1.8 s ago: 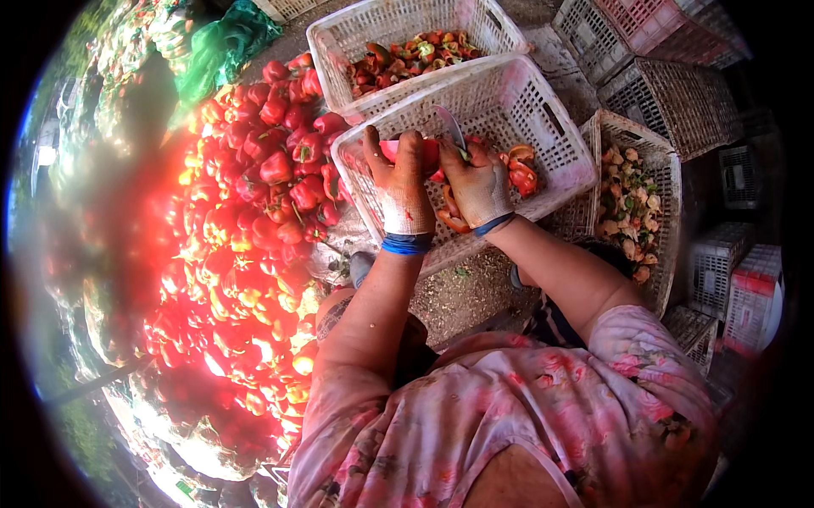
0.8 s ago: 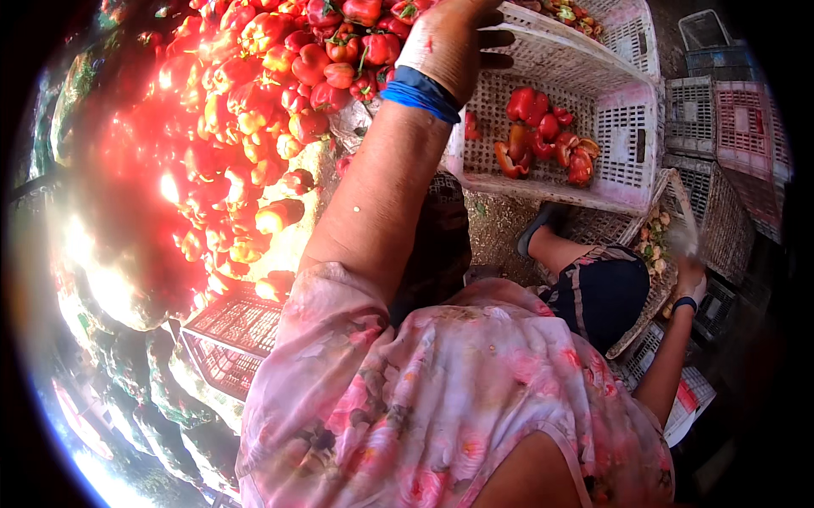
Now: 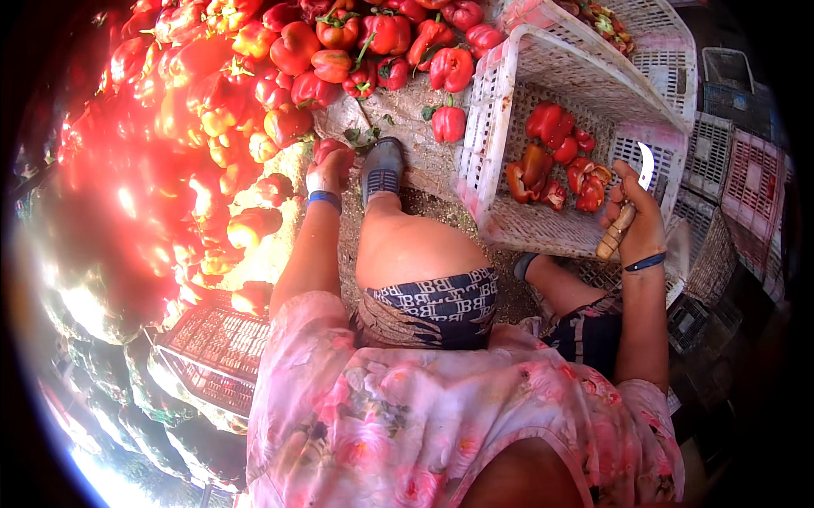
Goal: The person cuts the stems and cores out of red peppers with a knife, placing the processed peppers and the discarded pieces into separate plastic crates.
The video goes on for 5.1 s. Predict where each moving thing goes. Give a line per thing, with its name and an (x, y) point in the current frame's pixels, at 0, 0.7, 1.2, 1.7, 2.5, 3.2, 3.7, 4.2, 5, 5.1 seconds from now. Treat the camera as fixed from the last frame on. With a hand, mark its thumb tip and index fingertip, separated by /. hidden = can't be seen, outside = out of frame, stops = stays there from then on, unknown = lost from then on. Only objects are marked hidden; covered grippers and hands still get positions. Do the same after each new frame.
curved knife with wooden handle: (632, 201) (639, 151) (695, 212) (678, 220) (668, 183) (688, 177) (710, 230) (681, 295) (621, 191) (623, 175)
small red pepper: (332, 154) (737, 206) (691, 179) (671, 198) (628, 170) (626, 181) (609, 164) (609, 164) hidden hidden
orange-red pepper with long stem: (332, 65) (332, 65) (332, 65) (332, 65) (332, 65) (332, 65) (332, 65) (323, 67) (442, 37) (518, 56)
pale pepper core: hidden hidden hidden hidden hidden (660, 165) (694, 207) hidden hidden hidden
left hand: (345, 149)/(332, 154) (697, 213)/(658, 102) (666, 122)/(636, 130) (693, 184)/(663, 172) (659, 139)/(646, 165) (652, 226)/(641, 193) (649, 199)/(635, 139) (314, 63)/(309, 81) (430, 45)/(439, 21) (512, 79)/(498, 32)
right hand: (630, 175)/(615, 166) (630, 175)/(653, 121) (687, 211)/(695, 166) (697, 197)/(669, 171) (655, 202)/(668, 186) (683, 168)/(674, 171) (714, 212)/(706, 205) (683, 297)/(680, 294) (613, 173)/(603, 148) (614, 168)/(609, 122)

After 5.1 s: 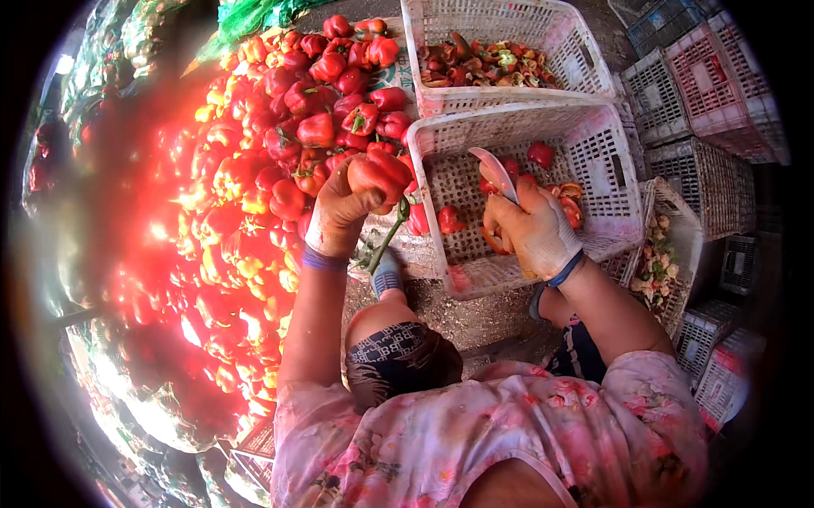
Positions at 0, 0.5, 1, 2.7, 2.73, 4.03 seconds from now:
curved knife with wooden handle: (511, 199) (521, 198) (547, 178) (571, 169) (571, 171) (584, 196)
orange-red pepper with long stem: (379, 175) (475, 192) (499, 162) (521, 169) stops
left hand: (378, 193)/(377, 157) (500, 217)/(472, 171) (532, 188)/(504, 145) (548, 164)/(541, 162) (547, 162)/(541, 165) (582, 203)/(562, 183)
right hand: (493, 201)/(485, 167) (515, 207)/(508, 160) (546, 187)/(539, 144) (547, 179)/(557, 156) (548, 178)/(555, 157) (578, 165)/(555, 190)

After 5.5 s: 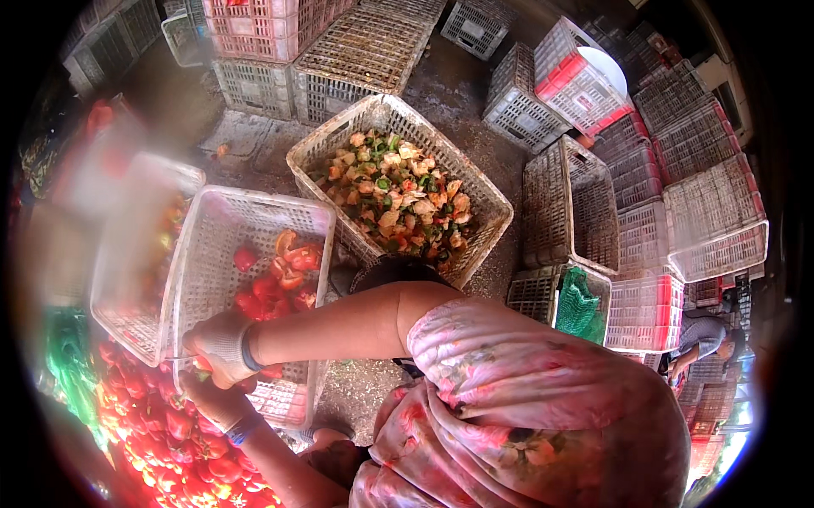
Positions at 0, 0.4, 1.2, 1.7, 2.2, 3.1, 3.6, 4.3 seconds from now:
curved knife with wooden handle: (186, 358) (191, 351) (235, 286) (236, 302) (236, 321) (224, 399) (205, 363) (210, 325)
orange-red pepper with long stem: (201, 367) (197, 371) (258, 363) stops
large round red pepper: hidden hidden hidden (223, 404) (225, 415) (191, 406) (193, 359) (224, 353)
left hand: (183, 373)/(190, 355) (181, 377)/(162, 371) (151, 372)/(161, 366) (203, 414)/(217, 415) (210, 435)/(212, 427) (177, 452)/(168, 432) (187, 387)/(169, 376) (209, 380)/(204, 361)
right hand: (225, 379)/(207, 357) (227, 373)/(209, 345) (208, 290)/(214, 293) (212, 295)/(219, 300) (213, 314)/(223, 320) (225, 406)/(230, 394) (176, 377)/(180, 361) (219, 355)/(198, 330)

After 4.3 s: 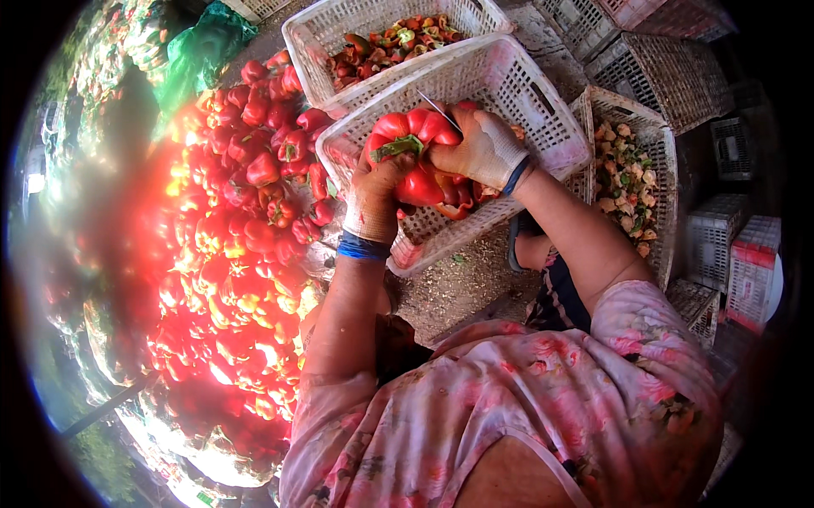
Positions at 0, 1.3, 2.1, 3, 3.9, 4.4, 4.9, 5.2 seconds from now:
curved knife with wooden handle: (452, 123) (465, 111) (656, 174) (526, 141) (520, 147) (392, 153) (398, 164) (394, 147)
large round red pepper: (415, 155) (437, 153) (436, 209) stops
long red pepper with green stem: (313, 177) (313, 177) (313, 177) (327, 177) (316, 203) (280, 175) (301, 179) (330, 150)
left hand: (404, 158)/(406, 141) (439, 151)/(437, 113) (284, 163)/(288, 164) (336, 181)/(320, 177) (311, 195)/(301, 200) (256, 176)/(279, 144) (275, 181)/(279, 158) (331, 150)/(296, 135)
right hand: (434, 151)/(428, 117) (437, 138)/(441, 125) (649, 188)/(654, 174) (501, 140)/(505, 134) (494, 138)/(497, 135) (362, 169)/(365, 139) (366, 169)/(368, 149) (362, 163)/(357, 148)

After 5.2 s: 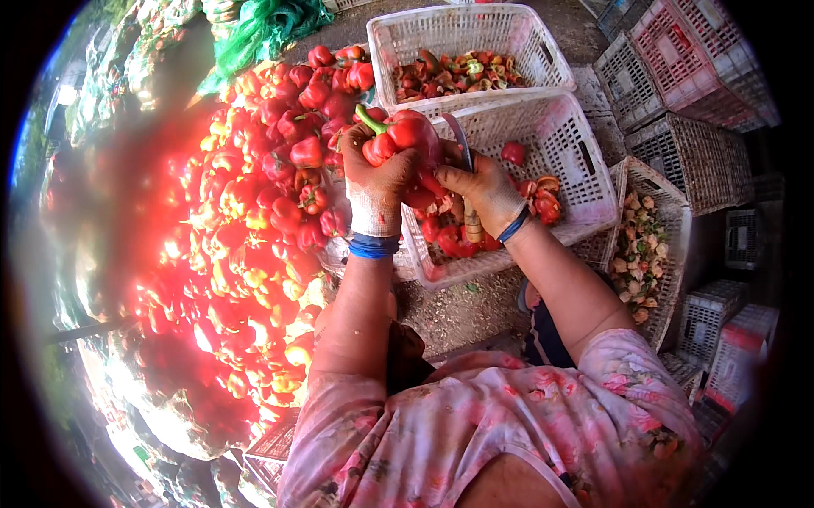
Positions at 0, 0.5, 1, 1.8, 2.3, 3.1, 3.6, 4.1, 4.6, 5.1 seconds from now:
curved knife with wooden handle: (467, 165) (499, 154) (490, 161) (474, 199) (506, 153) (537, 157) (537, 177) (647, 179) (653, 217) (575, 194)
long red pepper with green stem: (410, 150) (421, 139) (441, 136) (419, 132) (450, 143) (472, 161) (476, 151) (449, 221) stops
pale pepper core: hidden hidden hidden hidden hidden hidden (514, 149) (616, 182) hidden hidden
left hand: (412, 150)/(379, 126) (455, 150)/(403, 118) (485, 153)/(431, 105) (452, 127)/(409, 97) (459, 126)/(445, 118) (497, 178)/(471, 120) (517, 174)/(486, 131) (443, 146)/(426, 136) (395, 192)/(367, 190) (371, 193)/(363, 202)
right hand: (437, 171)/(431, 156) (472, 155)/(470, 157) (468, 166)/(471, 180) (459, 203)/(464, 208) (480, 173)/(492, 127) (509, 141)/(516, 153) (534, 140)/(521, 146) (632, 166)/(625, 172) (650, 209)/(657, 207) (557, 180)/(555, 181)

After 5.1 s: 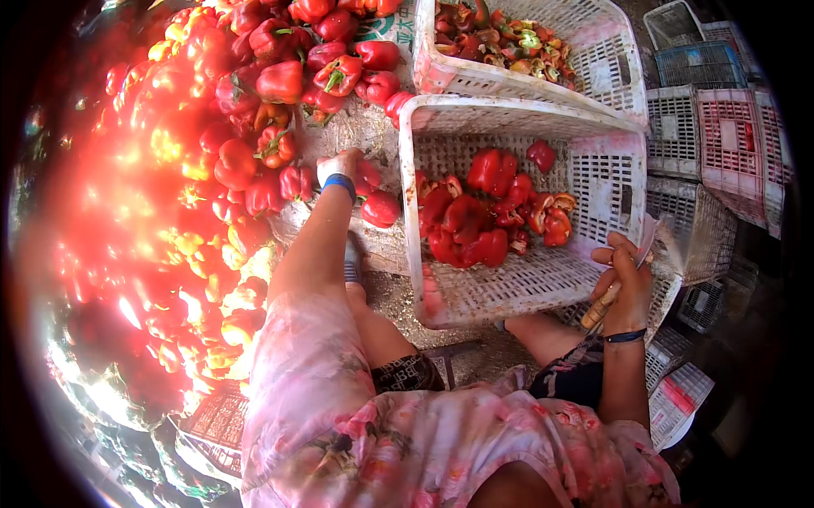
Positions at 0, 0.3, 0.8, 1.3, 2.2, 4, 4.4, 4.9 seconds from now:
curved knife with wooden handle: (630, 269) (586, 272) (533, 245) (485, 251) (650, 227) (634, 249) (630, 247) (616, 242)
blocky red pepper: (356, 171) (352, 148) (439, 162) (435, 125) (552, 173) (515, 151) (438, 147) (438, 147)
pale pepper core: hidden hidden hidden hidden hidden (604, 237) (612, 216) (593, 215)
left hand: (357, 152)/(342, 159) (359, 155)/(342, 102) (523, 253)/(485, 126) (522, 171)/(460, 78) (600, 256)/(598, 198) (555, 215)/(543, 160) (364, 119)/(350, 118) (346, 204)/(331, 202)
right hand: (621, 248)/(609, 239) (573, 264)/(560, 233) (519, 269)/(520, 196) (489, 260)/(479, 236) (620, 245)/(627, 207) (640, 232)/(608, 216) (637, 216)/(616, 212) (615, 210)/(598, 204)

